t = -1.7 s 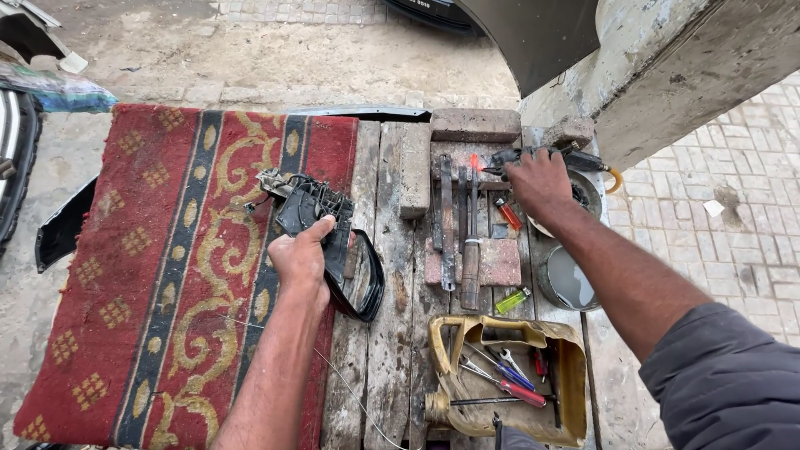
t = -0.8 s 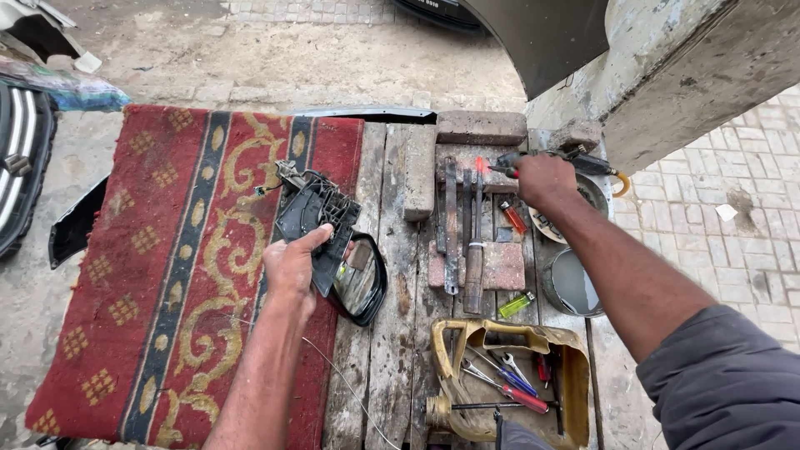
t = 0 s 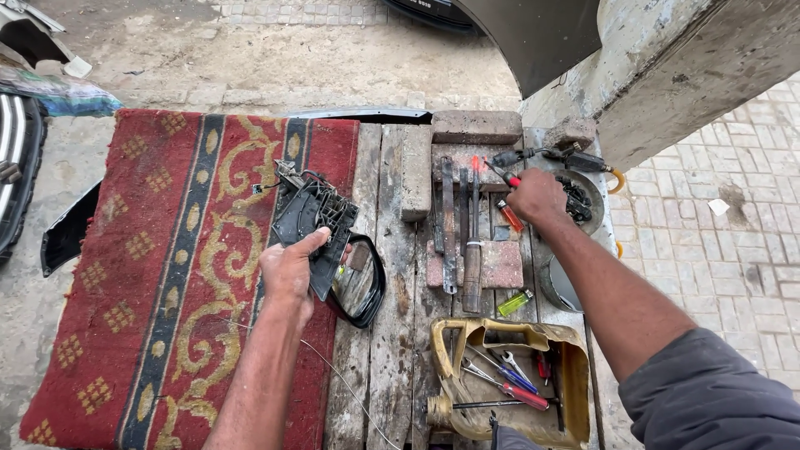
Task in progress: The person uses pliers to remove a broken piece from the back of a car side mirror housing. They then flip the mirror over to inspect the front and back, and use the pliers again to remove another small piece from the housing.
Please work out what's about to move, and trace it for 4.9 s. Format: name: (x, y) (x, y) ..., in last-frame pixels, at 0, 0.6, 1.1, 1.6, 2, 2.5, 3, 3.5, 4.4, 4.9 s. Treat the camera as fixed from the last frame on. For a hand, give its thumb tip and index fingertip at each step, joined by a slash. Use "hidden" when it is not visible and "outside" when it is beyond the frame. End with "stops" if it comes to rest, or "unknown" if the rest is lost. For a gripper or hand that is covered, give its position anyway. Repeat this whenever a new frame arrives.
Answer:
black car side mirror assembly: (328, 241) (329, 239) (325, 240) (323, 237) (319, 242) (337, 258) (322, 255) (319, 256) (324, 255) (311, 264)
red-handled long-nose pliers: (509, 177) (502, 214) (503, 212) (500, 209) (498, 214) (387, 269) (347, 296) (360, 297) stops
left hand: (332, 230)/(322, 230) (340, 224)/(331, 229) (324, 230)/(316, 232) (329, 227)/(319, 230) (321, 236)/(312, 235) (301, 263)/(298, 255) (298, 255)/(294, 249) (300, 257)/(296, 249) (299, 257)/(290, 250) (307, 264)/(299, 253)
right hand: (512, 197)/(514, 193) (507, 227)/(520, 229) (508, 223)/(518, 230) (507, 226)/(511, 234) (499, 239)/(505, 241) (383, 269)/(404, 284) (339, 299)/(362, 301) (357, 299)/(373, 301) (361, 299)/(378, 300) (361, 296)/(378, 298)

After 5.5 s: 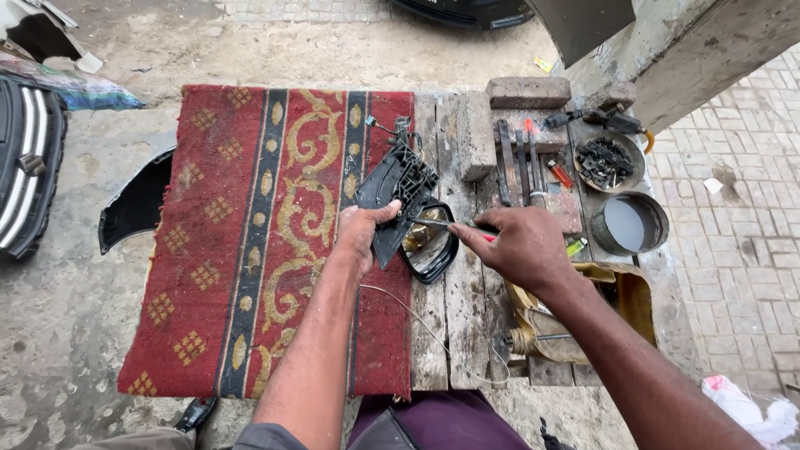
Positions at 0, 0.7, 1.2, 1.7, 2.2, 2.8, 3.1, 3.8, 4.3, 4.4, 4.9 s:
right hand: (457, 231)/(473, 227) (454, 233)/(466, 230) (456, 237)/(470, 226) (456, 237)/(470, 229) (462, 239)/(482, 243) (476, 248)/(473, 227) (489, 247)/(473, 227) (493, 244)/(472, 226) (494, 245)/(472, 228) (495, 245)/(473, 227) (500, 241)/(478, 220)

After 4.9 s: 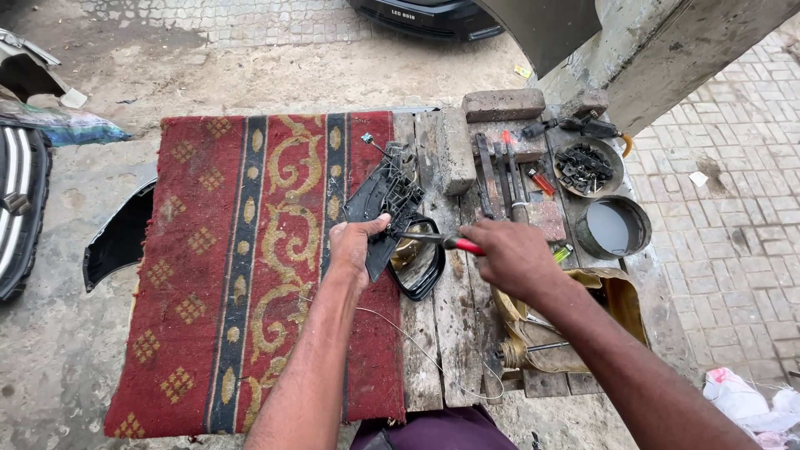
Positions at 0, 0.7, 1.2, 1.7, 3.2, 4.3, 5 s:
red-handled long-nose pliers: (454, 243) (543, 260) (549, 263) stops
left hand: (391, 219)/(380, 220) (381, 217)/(367, 218) (379, 225)/(366, 226) (370, 234)/(356, 235) (386, 226)/(375, 228) (390, 230)/(376, 231) (384, 224)/(375, 228)
right hand: (482, 254)/(459, 235) (545, 249)/(570, 252) (574, 233)/(592, 239) (577, 213)/(579, 209) (387, 300)/(399, 235) (411, 295)/(402, 220) (404, 310)/(391, 239)

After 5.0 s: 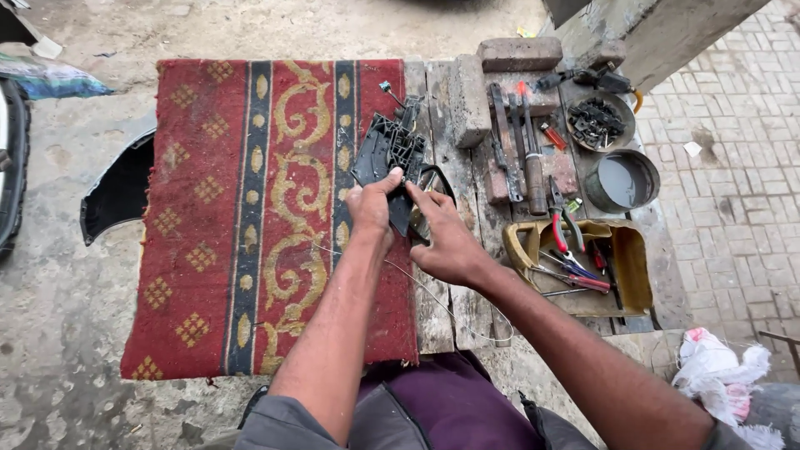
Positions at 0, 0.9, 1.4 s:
left hand: (401, 173)/(391, 178) (386, 181)/(378, 188) (387, 186)/(376, 189)
right hand: (423, 256)/(410, 186) (432, 239)/(427, 161) (423, 246)/(435, 172)

